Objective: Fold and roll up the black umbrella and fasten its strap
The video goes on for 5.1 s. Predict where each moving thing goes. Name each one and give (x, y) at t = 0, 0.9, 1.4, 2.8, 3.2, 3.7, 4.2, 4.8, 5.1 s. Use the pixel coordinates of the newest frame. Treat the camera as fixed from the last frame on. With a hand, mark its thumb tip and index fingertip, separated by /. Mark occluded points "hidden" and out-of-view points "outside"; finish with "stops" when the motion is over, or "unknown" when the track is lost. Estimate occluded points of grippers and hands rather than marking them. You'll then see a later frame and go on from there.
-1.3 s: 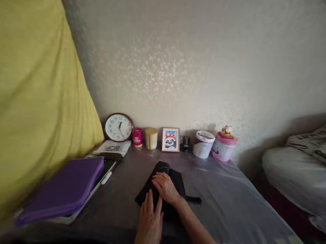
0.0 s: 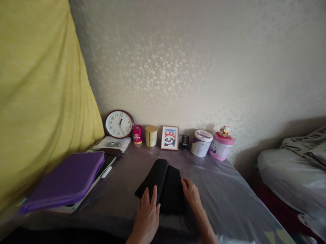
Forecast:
left hand: (156, 203)/(155, 187) (150, 214)/(153, 187) (149, 216)/(153, 187) (154, 203)/(155, 195) (155, 203)/(156, 188) (154, 203)/(155, 186) (153, 202)/(155, 186) (153, 198)/(151, 183) (153, 199)/(151, 184)
right hand: (183, 181)/(182, 180) (174, 176)/(173, 174) (175, 173)/(174, 172) (149, 178)/(144, 176) (152, 182)/(147, 181) (155, 165)/(151, 166) (176, 169)/(173, 167) (180, 176)/(178, 178) (178, 175)/(177, 179)

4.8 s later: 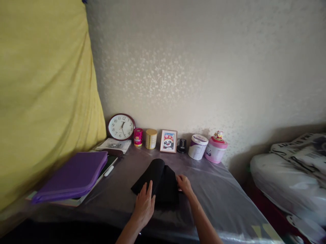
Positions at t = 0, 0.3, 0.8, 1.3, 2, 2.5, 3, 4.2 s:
left hand: (152, 195)/(151, 182) (152, 195)/(151, 182) (152, 197)/(152, 182) (152, 199)/(151, 185) (150, 191)/(143, 179) (151, 194)/(149, 184) (152, 194)/(148, 185) (150, 206)/(147, 186)
right hand: (177, 176)/(175, 178) (175, 175)/(174, 179) (173, 168)/(171, 171) (156, 161)/(155, 162) (152, 165)/(152, 164) (153, 178)/(149, 175) (158, 162)/(155, 159) (175, 176)/(173, 177)

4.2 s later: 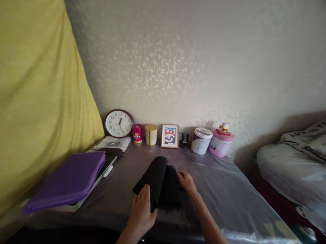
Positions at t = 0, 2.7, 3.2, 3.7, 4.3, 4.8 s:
black folding umbrella: (159, 181) (165, 184) (166, 189) (165, 188) (162, 189) (162, 188)

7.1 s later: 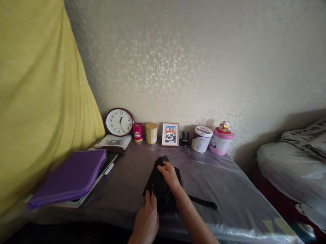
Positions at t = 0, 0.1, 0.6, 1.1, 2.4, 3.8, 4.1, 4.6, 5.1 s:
right hand: (158, 166)/(160, 162) (155, 167)/(157, 162) (152, 170)/(152, 166) (153, 185)/(147, 184) (181, 181)/(179, 181) (149, 178)/(147, 175) (152, 180)/(146, 179) (154, 178)/(149, 177) (162, 159)/(159, 158)

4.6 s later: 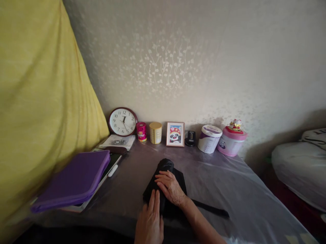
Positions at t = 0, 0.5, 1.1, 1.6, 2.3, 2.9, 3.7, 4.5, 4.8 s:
left hand: (155, 216)/(158, 192) (155, 218)/(158, 191) (156, 215)/(157, 190) (155, 214)/(155, 190) (153, 214)/(153, 193) (153, 213)/(154, 188) (152, 212)/(151, 193) stops
right hand: (159, 183)/(154, 182) (167, 161)/(163, 160) (187, 181)/(184, 180) (180, 184)/(178, 181) (157, 174)/(160, 167) (153, 178)/(151, 175) (156, 174)/(152, 173) (183, 173)/(180, 173) (181, 176)/(178, 175)

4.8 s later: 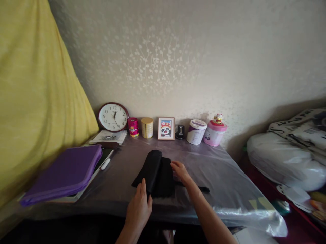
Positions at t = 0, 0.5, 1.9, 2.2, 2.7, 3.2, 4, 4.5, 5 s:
right hand: (171, 164)/(169, 163) (163, 164)/(164, 158) (151, 167)/(147, 162) (150, 176)/(146, 171) (151, 157)/(147, 155) (169, 156)/(166, 155) (164, 166)/(160, 161) (163, 169)/(158, 168) (160, 162)/(158, 160)

